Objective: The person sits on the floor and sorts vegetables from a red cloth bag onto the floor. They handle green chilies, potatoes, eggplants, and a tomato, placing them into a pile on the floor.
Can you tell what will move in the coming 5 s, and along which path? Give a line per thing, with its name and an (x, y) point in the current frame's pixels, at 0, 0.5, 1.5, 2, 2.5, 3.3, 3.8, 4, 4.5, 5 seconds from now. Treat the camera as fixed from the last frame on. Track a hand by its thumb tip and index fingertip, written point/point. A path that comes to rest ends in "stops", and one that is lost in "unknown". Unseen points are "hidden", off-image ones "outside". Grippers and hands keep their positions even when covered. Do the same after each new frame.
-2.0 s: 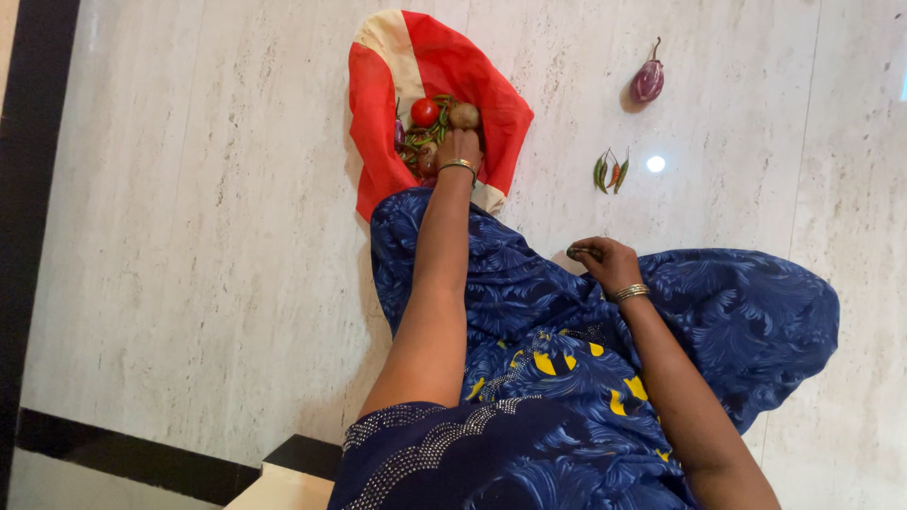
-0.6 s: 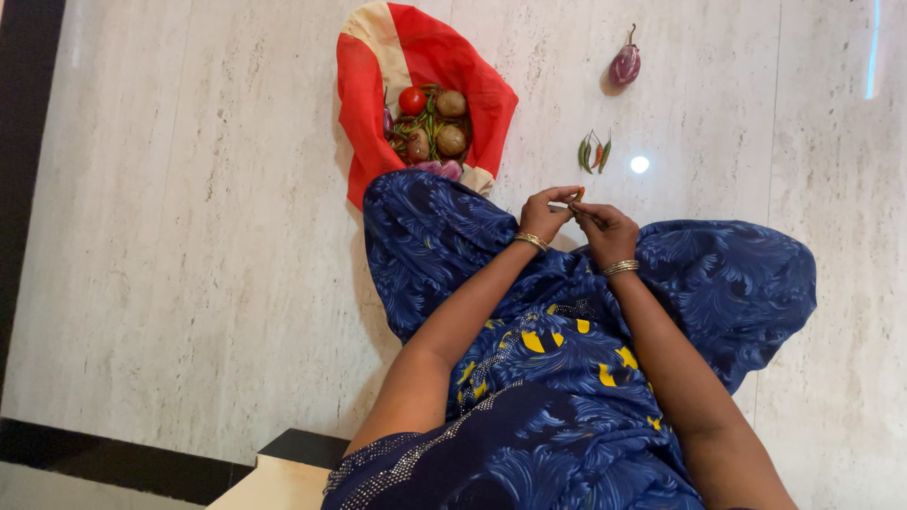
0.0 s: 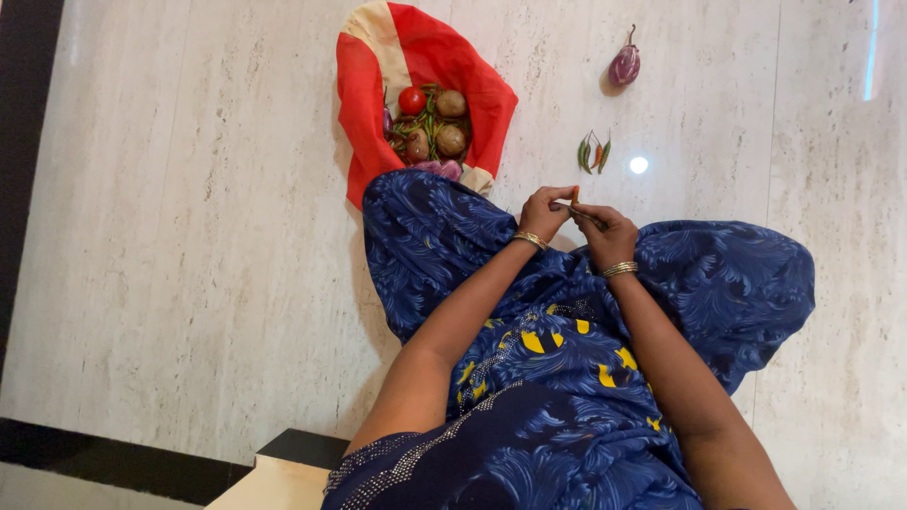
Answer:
small orange-green chili: (574, 198) (577, 204) (576, 191) (592, 147) stops
small bunch of green chili stems: (578, 213) (587, 209) (582, 207) (567, 217) (565, 224) (565, 220) (562, 222) (562, 222) (570, 209) (588, 201)
left hand: (573, 207)/(573, 188) (578, 218)/(583, 190) (571, 201)/(574, 192) (595, 156)/(599, 147) (558, 112)/(561, 100) (464, 135)/(462, 120) (469, 127)/(464, 127) (469, 125)/(464, 124) (485, 98)/(485, 92) (582, 188)/(574, 177)
right hand: (579, 215)/(579, 206) (586, 208)/(588, 198) (579, 207)/(581, 201) (567, 221)/(564, 214) (565, 224)/(563, 219) (566, 224)/(564, 217) (564, 226)/(561, 218) (564, 226)/(562, 217) (573, 212)/(572, 202) (588, 202)/(589, 190)

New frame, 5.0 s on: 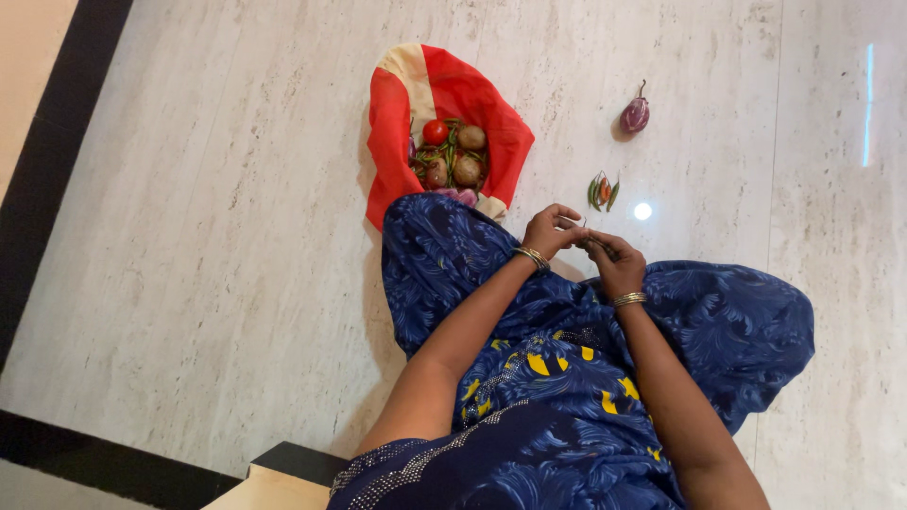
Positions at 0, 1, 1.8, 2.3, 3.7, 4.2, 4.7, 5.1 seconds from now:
small red chili: (582, 234) (582, 234) (585, 233) (587, 232) (586, 231) (589, 230) (579, 224) (595, 201)
left hand: (584, 230)/(577, 220) (580, 237)/(584, 223) (581, 241)/(587, 226) (586, 242)/(590, 222) (584, 237)/(587, 226) (582, 239)/(586, 231) (580, 234)/(578, 223) (589, 206)/(594, 198)

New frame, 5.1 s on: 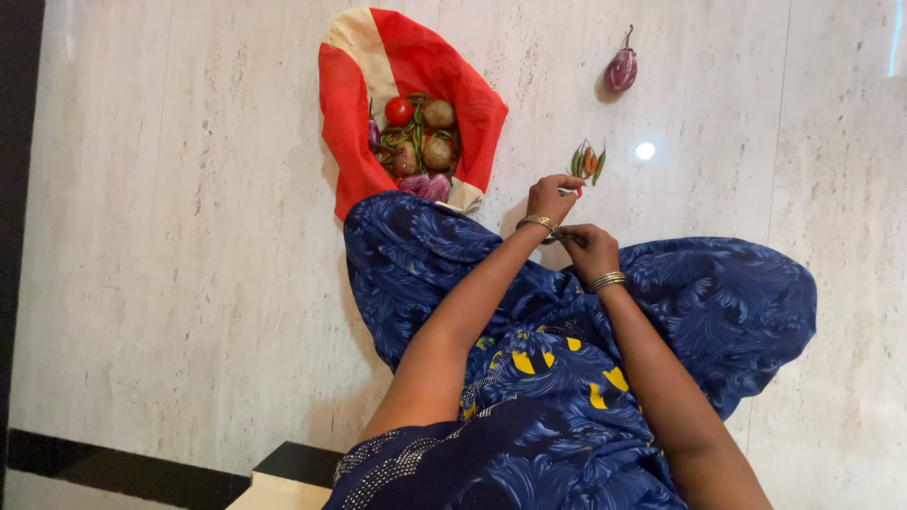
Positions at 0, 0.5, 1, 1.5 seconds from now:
small red chili: (578, 191) (588, 173) stops
left hand: (574, 192)/(579, 184) (528, 128)/(528, 119) (418, 131)/(420, 122) (433, 147)/(429, 132)

